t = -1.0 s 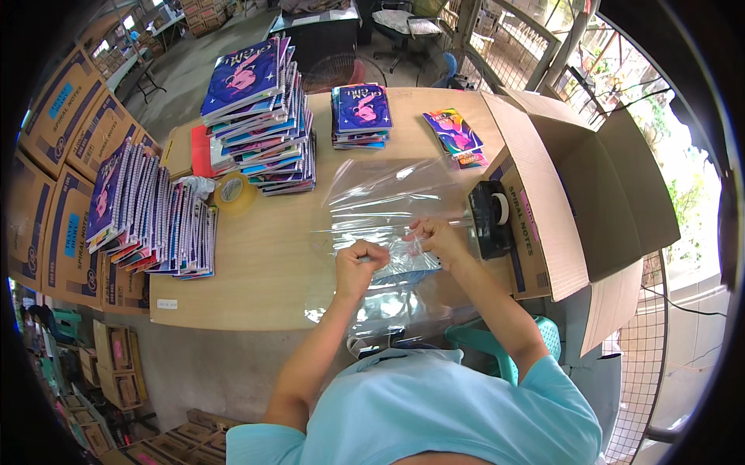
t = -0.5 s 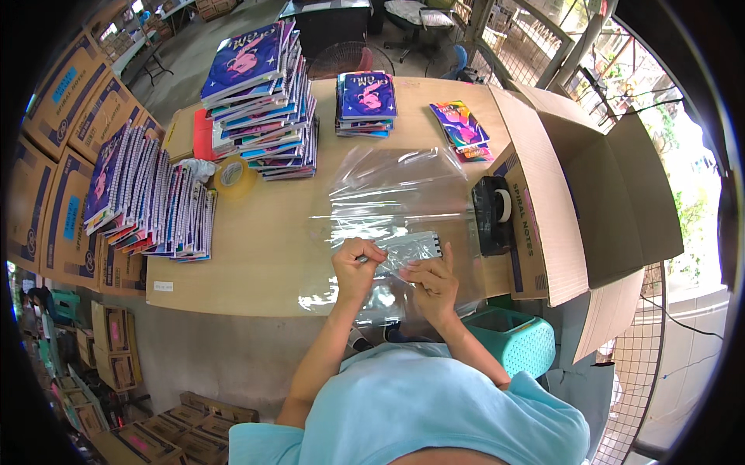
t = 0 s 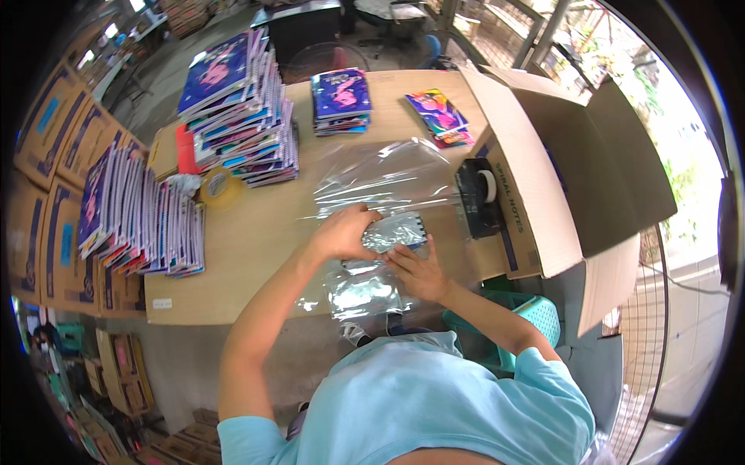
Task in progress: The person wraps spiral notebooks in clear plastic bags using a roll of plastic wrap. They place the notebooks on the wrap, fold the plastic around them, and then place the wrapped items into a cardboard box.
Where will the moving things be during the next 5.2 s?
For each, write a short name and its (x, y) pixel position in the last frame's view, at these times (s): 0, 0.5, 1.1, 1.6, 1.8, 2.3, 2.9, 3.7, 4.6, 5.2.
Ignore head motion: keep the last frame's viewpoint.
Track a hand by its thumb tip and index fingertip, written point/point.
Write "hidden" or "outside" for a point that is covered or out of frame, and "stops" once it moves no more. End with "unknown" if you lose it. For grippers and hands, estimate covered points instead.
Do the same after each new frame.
plastic-wrapped bundle of purple spiral notebooks: (388, 236) (388, 238) (383, 239) (393, 243) (390, 272) (436, 287) (605, 197) (563, 227) hidden hidden
clear plastic sheet: (384, 207) (384, 207) (384, 207) (384, 207) (384, 207) (370, 221) (358, 255) (365, 250) (385, 230) (387, 225)
left hand: (374, 259)/(378, 212) (373, 257)/(374, 220) (368, 259)/(368, 220) (389, 266)/(383, 227) (396, 299)/(395, 263) (361, 255)/(355, 232) (342, 249)/(335, 221) (366, 220)/(357, 209) (378, 321)/(378, 285) (378, 230)/(382, 209)
right hand: (404, 271)/(385, 260) (498, 198)/(502, 197) (458, 238)/(456, 241) (393, 269)/(409, 272) (424, 253)/(414, 263) (458, 324)/(488, 252) (609, 194)/(619, 166) (573, 231)/(557, 203) (420, 309)/(411, 276) (461, 317)/(449, 301)

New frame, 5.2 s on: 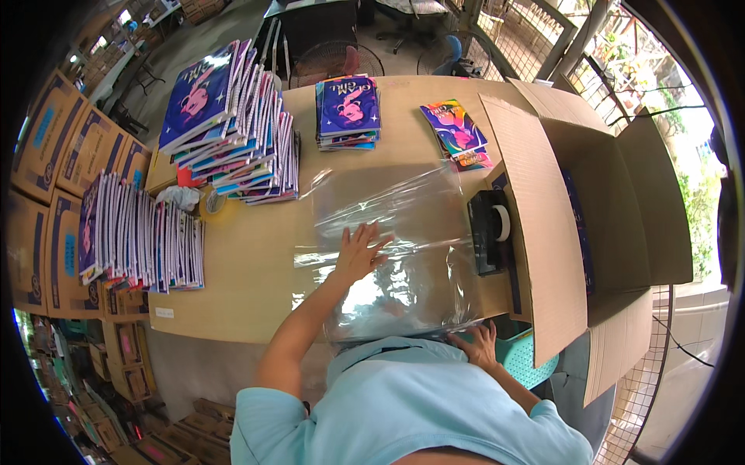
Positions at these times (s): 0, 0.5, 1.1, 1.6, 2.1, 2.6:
small stack of purple spiral notebooks: (348, 106) (348, 106) (362, 109) (358, 112) (364, 118) (409, 254)
left hand: (385, 257)/(392, 236) (369, 225)/(372, 203) (338, 107)/(330, 124) (349, 108)/(332, 118) (348, 119)/(359, 123) (382, 320)/(355, 245)
right hand: (460, 352)/(450, 336) (458, 313)/(460, 315) (381, 99)/(399, 112) (366, 107)/(371, 116) (428, 136)/(431, 110) (419, 289)/(448, 243)

